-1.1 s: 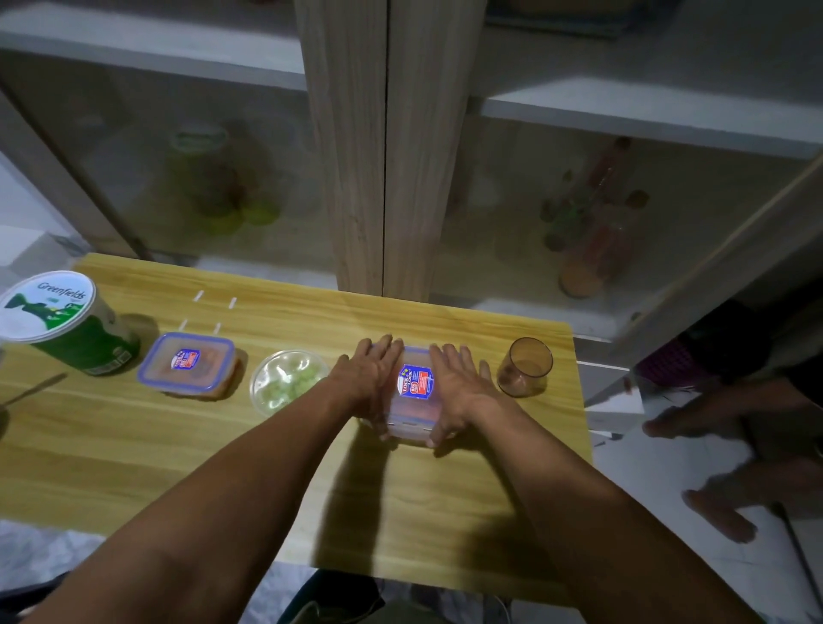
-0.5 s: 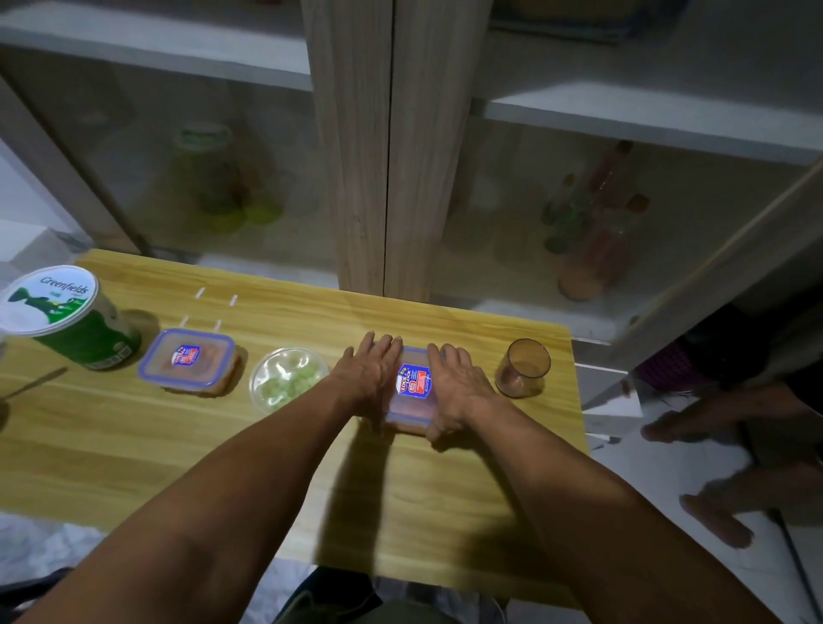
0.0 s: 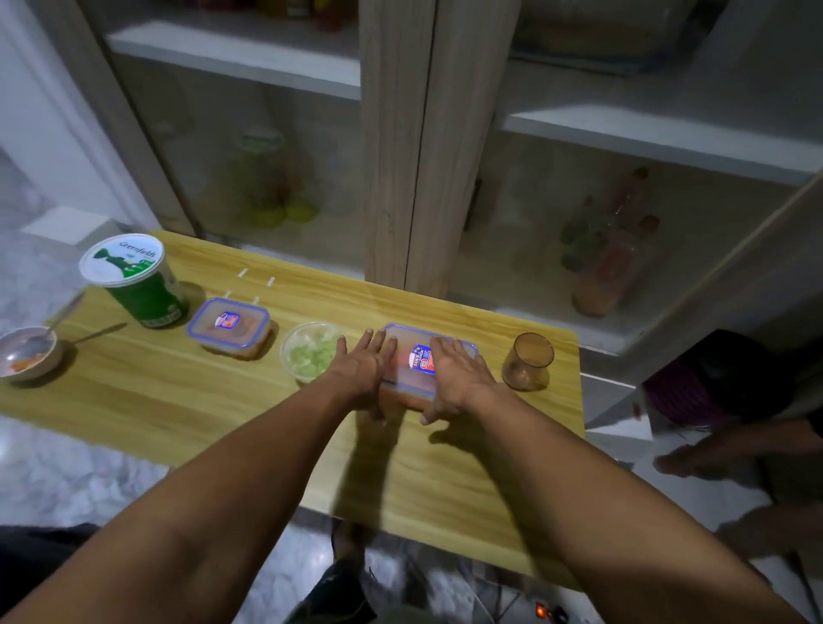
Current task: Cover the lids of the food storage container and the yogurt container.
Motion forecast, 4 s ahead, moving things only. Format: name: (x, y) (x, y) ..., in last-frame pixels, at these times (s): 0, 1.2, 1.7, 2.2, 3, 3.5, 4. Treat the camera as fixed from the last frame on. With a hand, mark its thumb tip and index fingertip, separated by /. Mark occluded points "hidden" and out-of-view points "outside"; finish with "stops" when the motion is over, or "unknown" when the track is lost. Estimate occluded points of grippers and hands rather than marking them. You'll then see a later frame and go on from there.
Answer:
small white bowl with fruit pieces and a spoon: (27, 354) (27, 354) (23, 351) (40, 357) (214, 407) (313, 435) (318, 437)
left hand: (382, 421)/(390, 333) (23, 412)/(10, 391) outside outside (168, 424)/(179, 427) (280, 447)/(281, 450) (293, 450)/(289, 442)
right hand: (420, 422)/(434, 335) (74, 379)/(99, 358) (44, 345)/(76, 347) (58, 350)/(53, 360) (238, 420)/(231, 422) (337, 456)/(321, 457) (336, 460)/(321, 464)

